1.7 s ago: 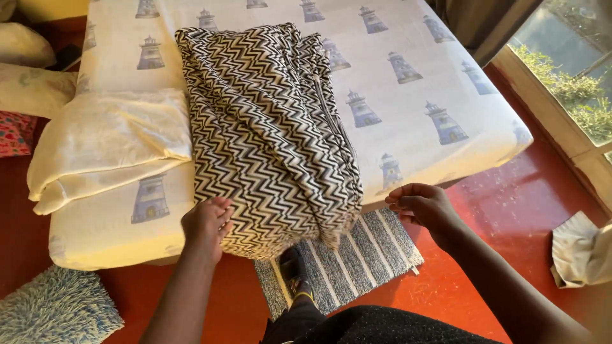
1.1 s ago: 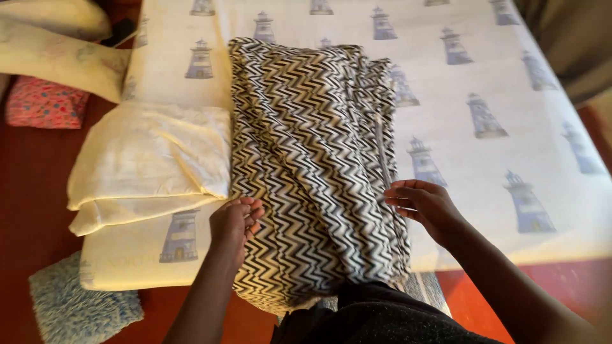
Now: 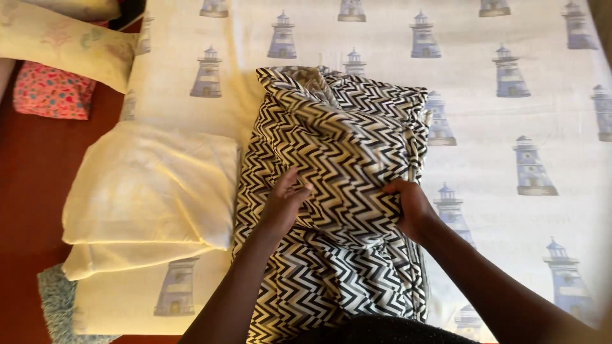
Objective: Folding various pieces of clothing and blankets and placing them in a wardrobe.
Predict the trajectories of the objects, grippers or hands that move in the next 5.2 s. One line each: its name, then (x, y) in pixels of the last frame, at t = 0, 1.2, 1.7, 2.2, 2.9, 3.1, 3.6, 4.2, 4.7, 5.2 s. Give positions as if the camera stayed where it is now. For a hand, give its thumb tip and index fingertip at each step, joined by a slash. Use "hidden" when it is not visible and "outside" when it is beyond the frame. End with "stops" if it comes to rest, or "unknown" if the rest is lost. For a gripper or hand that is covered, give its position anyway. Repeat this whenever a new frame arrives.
black and white zigzag cloth: (335, 196) (345, 202) (347, 212) (349, 234) (345, 290) (356, 319) outside outside outside outside
left hand: (306, 183)/(286, 166) (305, 208)/(309, 205) (294, 229)/(299, 225) (285, 309)/(261, 294) outside outside outside outside outside outside
right hand: (385, 191)/(372, 191) (414, 195)/(414, 207) (420, 212)/(410, 227) (407, 310)/(409, 306) outside outside outside outside outside outside

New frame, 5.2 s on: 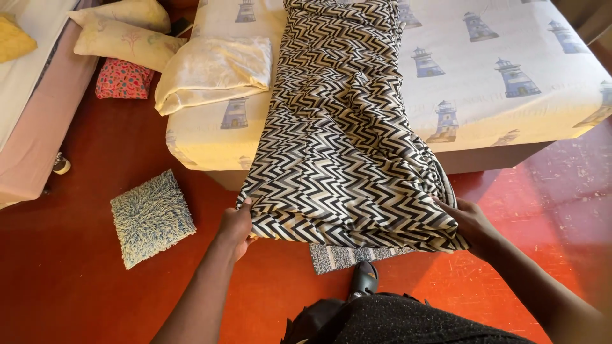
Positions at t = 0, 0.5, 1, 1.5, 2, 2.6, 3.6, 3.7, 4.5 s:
black and white zigzag cloth: (344, 119) (364, 143) (354, 148) (338, 104) (344, 90) (339, 77) (337, 69) stops
left hand: (246, 201)/(256, 212) (244, 222)/(260, 227) (219, 192)/(231, 192) (230, 103)/(244, 109) (240, 40)/(254, 46) (280, 87)/(273, 104) (275, 82)/(270, 97) (278, 85)/(270, 98) (263, 85)/(265, 103)
right hand: (439, 200)/(430, 203) (479, 216)/(456, 219) (508, 212)/(490, 213) (453, 117)/(430, 123) (452, 42)/(437, 39) (392, 88)/(412, 102) (401, 112)/(405, 117) (398, 118)/(402, 123) (417, 105)/(417, 117)

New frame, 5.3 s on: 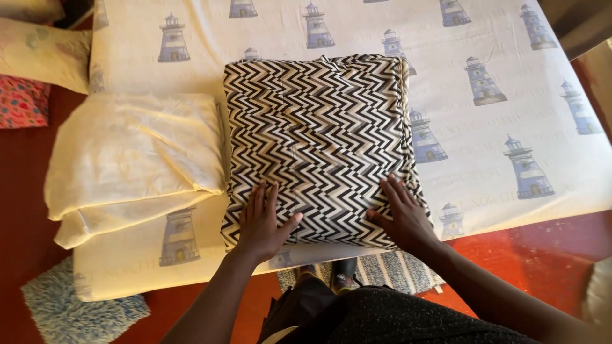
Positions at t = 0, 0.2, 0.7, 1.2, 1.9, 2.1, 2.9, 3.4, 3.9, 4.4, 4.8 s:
left hand: (298, 213)/(272, 180) (298, 219)/(275, 189) (299, 206)/(272, 181) (282, 205)/(258, 186) outside/(124, 273) outside outside unknown
right hand: (369, 210)/(384, 177) (367, 216)/(381, 181) (359, 201)/(376, 161) (354, 204)/(368, 164) (159, 323)/(176, 297) outside outside outside outside outside unknown

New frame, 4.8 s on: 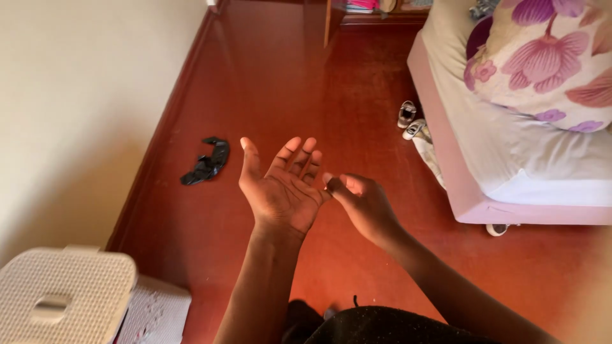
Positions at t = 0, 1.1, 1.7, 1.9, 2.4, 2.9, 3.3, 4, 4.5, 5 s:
blue striped blanket: (484, 8) (484, 8) (484, 8) (484, 8) (484, 8) outside outside outside outside outside
left hand: (241, 138)/(301, 138) outside outside outside outside (469, 2)/(452, 11) outside outside outside outside
right hand: (331, 174)/(330, 194) outside outside outside outside/(480, 1) outside/(474, 9) outside outside outside outside

